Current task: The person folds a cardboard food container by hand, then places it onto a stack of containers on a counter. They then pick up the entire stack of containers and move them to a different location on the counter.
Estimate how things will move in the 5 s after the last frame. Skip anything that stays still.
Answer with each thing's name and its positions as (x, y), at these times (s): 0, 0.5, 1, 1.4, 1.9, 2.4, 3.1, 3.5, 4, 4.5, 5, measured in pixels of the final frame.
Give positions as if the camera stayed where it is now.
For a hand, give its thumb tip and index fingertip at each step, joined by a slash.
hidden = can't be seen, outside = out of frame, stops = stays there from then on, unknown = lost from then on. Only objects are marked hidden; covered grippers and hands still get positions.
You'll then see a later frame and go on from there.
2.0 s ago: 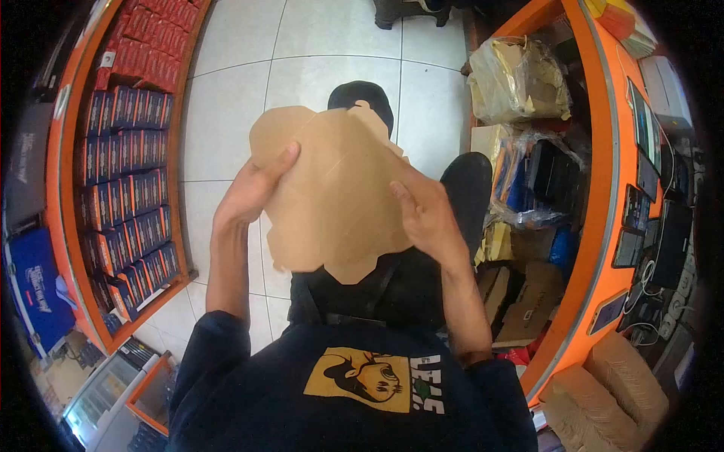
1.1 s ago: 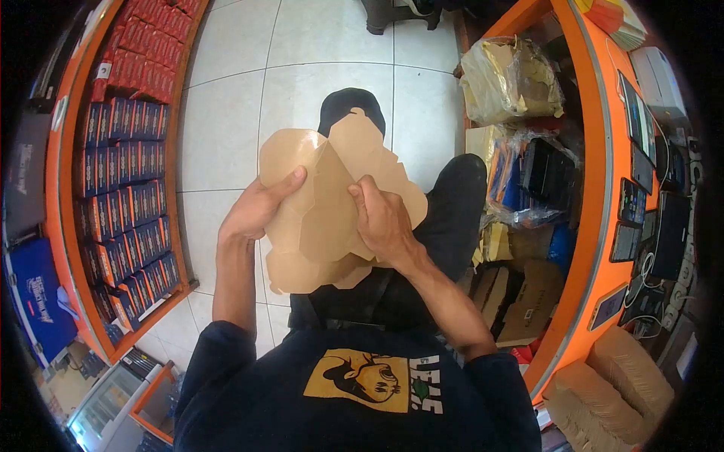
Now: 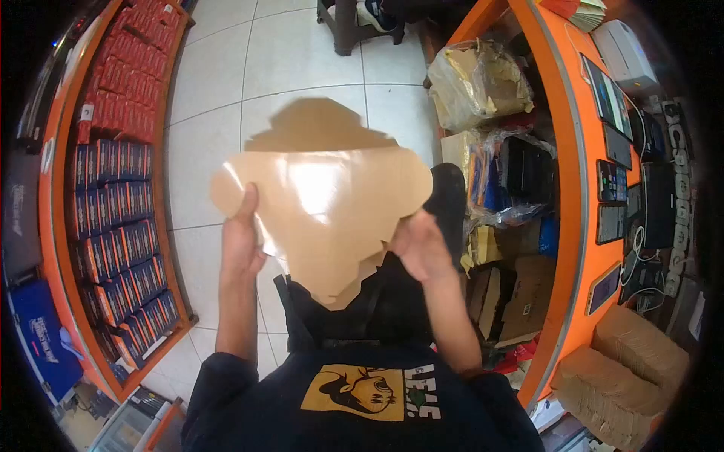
brown cardboard food container: (322, 203) (341, 222) (308, 228) (306, 233) (330, 245) (321, 256) (338, 217) (370, 258) (373, 210) (361, 191) (345, 249)
left hand: (252, 180)/(266, 176) (291, 202)/(284, 177) (275, 184)/(285, 180) (274, 190)/(286, 182) (293, 205)/(303, 194) (288, 196)/(297, 184) (270, 173)/(281, 164) (318, 190)/(309, 142) (328, 151)/(318, 139) (279, 230)/(296, 147) (300, 241)/(341, 198)
right hand: (425, 215)/(391, 192) (382, 227)/(375, 192) (384, 233)/(344, 179) (393, 264)/(343, 187) (348, 208)/(346, 214) (363, 217)/(371, 220) (440, 207)/(431, 185) (431, 209)/(423, 205) (429, 204)/(419, 183) (399, 234)/(402, 182) (356, 216)/(367, 155)

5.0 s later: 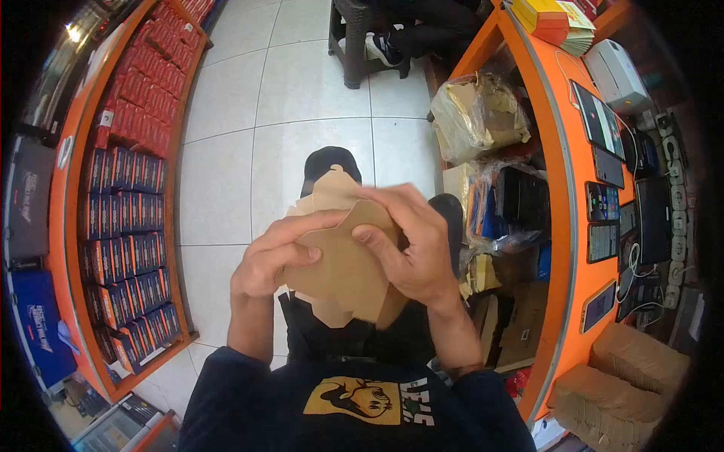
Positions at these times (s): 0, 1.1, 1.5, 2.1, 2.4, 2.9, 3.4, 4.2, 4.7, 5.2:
brown cardboard food container: (345, 260) (349, 249) (352, 259) (342, 247) (339, 249) (362, 206) (360, 230) (366, 188) (365, 181) (388, 169)
left hand: (307, 252)/(344, 218) (351, 207)/(347, 191) (350, 199)/(354, 187) (338, 199)/(348, 186) (334, 200)/(338, 186) (304, 212)/(364, 192) (340, 230)/(360, 206) (366, 181)/(374, 172) (379, 180)/(389, 177) (391, 198)/(391, 173)
right hand: (355, 232)/(366, 182) (392, 207)/(398, 190) (399, 212)/(387, 204) (393, 226)/(376, 210) (395, 238)/(387, 201) (383, 242)/(385, 193) (374, 232)/(377, 200) (394, 228)/(398, 227) (399, 226)/(414, 226) (379, 223)/(420, 171)

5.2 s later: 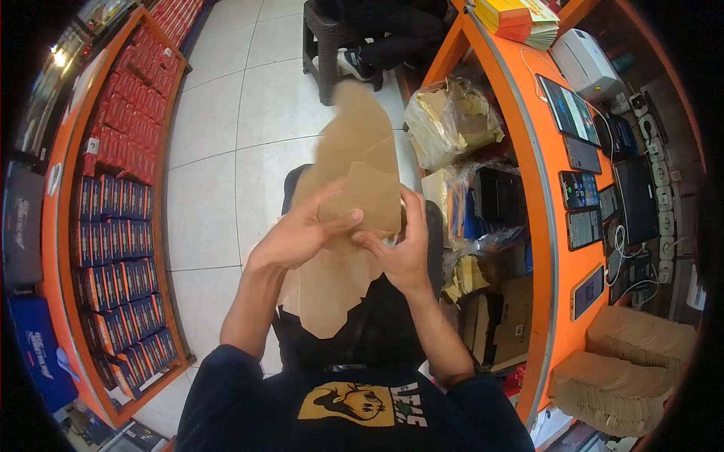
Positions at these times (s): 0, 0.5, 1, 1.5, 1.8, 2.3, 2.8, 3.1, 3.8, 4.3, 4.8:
brown cardboard food container: (356, 181) (358, 245) (347, 257) (350, 233) (353, 240) (349, 225) (364, 200) (368, 202) (370, 221) (378, 189) (372, 205)
left hand: (360, 207)/(360, 184) (357, 246)/(369, 220) (362, 220)/(355, 209) (363, 199)/(353, 182) (364, 206)/(367, 204) (357, 193)/(351, 197) (368, 220)/(376, 201) (367, 194)/(372, 188) (380, 217)/(379, 209) (369, 195)/(368, 184) (352, 191)/(363, 178)
right hand: (352, 232)/(388, 179) (366, 232)/(374, 204) (378, 214)/(394, 215) (404, 205)/(400, 191) (400, 212)/(390, 198) (390, 229)/(378, 205) (383, 223)/(381, 187) (371, 226)/(402, 166) (394, 211)/(382, 205) (389, 224)/(404, 196) (402, 235)/(396, 214)

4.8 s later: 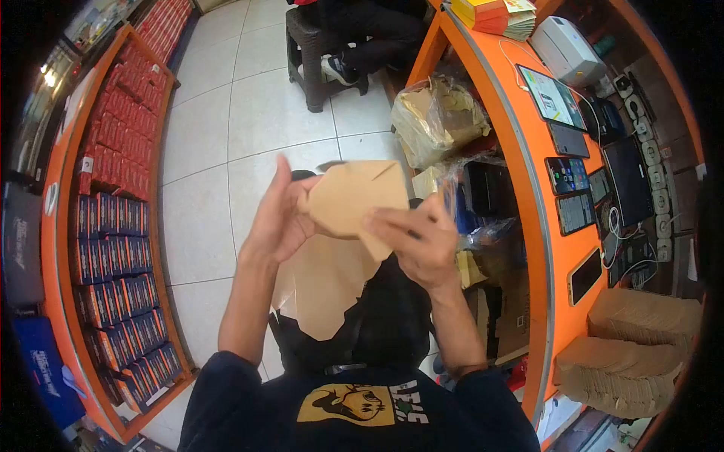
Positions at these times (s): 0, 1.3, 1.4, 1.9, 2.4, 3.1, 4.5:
brown cardboard food container: (356, 203) (360, 199) (362, 200) (371, 220) (400, 244) (583, 308) hidden
left hand: (335, 191)/(347, 178) (366, 205)/(370, 197) (371, 206)/(375, 198) (385, 204)/(392, 200) (398, 243)/(396, 235) (508, 318)/(607, 297) unknown
right hand: (388, 230)/(379, 210) (394, 224)/(407, 226) (392, 227)/(406, 224) (410, 221)/(407, 177) (429, 269)/(401, 188) (538, 376)/(615, 286) unknown

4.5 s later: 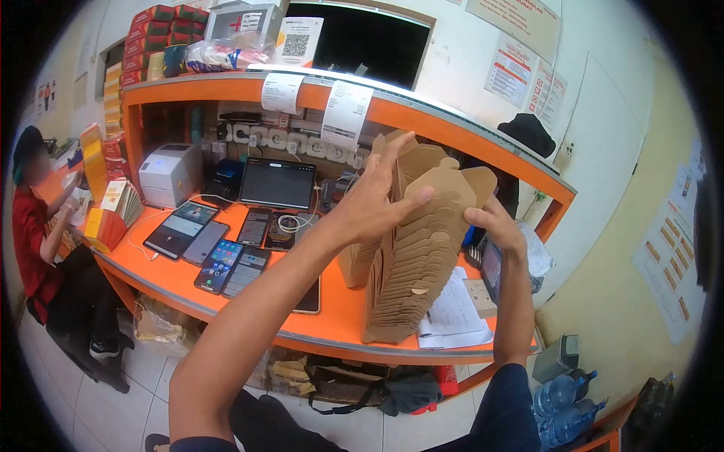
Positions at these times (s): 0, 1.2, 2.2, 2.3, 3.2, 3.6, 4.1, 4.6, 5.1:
brown cardboard food container: (443, 190) (444, 195) (439, 188) (448, 198) (444, 206) (452, 205) (438, 197) hidden hidden
flat brown cardboard container blank: (182, 451) (182, 451) (182, 451) (182, 451) (182, 451) (182, 451) (182, 451) (182, 451) outside
stack of nested cardboard containers: (416, 260) (416, 260) (423, 263) (430, 263) (428, 262) (438, 259) (422, 250) (396, 273) (396, 273)
left hand: (433, 190)/(411, 132) (429, 199)/(403, 162) (428, 197)/(421, 165) (425, 204)/(419, 170) (415, 312)/(386, 223) (411, 316)/(389, 226) (388, 312)/(371, 231) (178, 389)/(163, 369) outside
right hand: (465, 208)/(450, 180) (487, 184)/(462, 175) (494, 208)/(481, 195) (483, 207)/(466, 196) (461, 259)/(455, 223) (449, 269)/(451, 239) (444, 250)/(440, 219) (437, 397)/(413, 339) outside

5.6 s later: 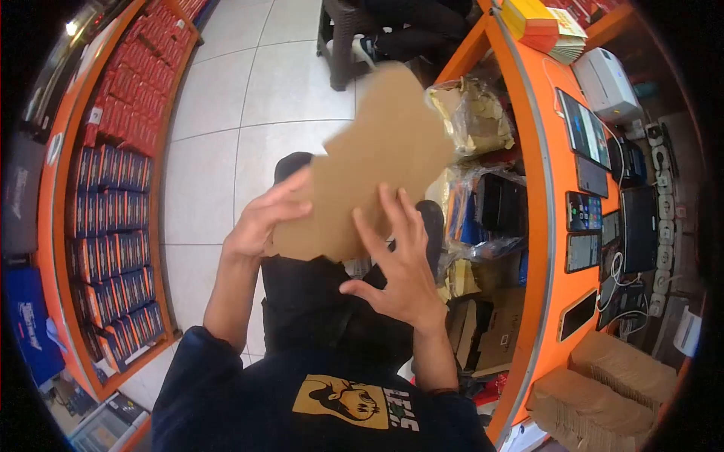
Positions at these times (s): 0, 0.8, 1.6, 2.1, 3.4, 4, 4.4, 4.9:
flat brown cardboard container blank: (362, 175) (369, 230) (284, 253) (281, 250) (279, 264) (300, 235) (302, 237) (277, 240)
left hand: (307, 200)/(331, 164) (335, 187)/(356, 183) (264, 227)/(275, 225) (254, 229)/(260, 224) (264, 213)/(254, 214) (263, 213)/(262, 227) (270, 212)/(269, 202) (265, 197)/(270, 205)
right hand: (351, 267)/(352, 209) (338, 277)/(365, 214) (313, 259)/(302, 221) (314, 241)/(300, 214) (309, 271)/(323, 231) (340, 228)/(342, 212) (333, 221)/(330, 206) (307, 260)/(294, 223)

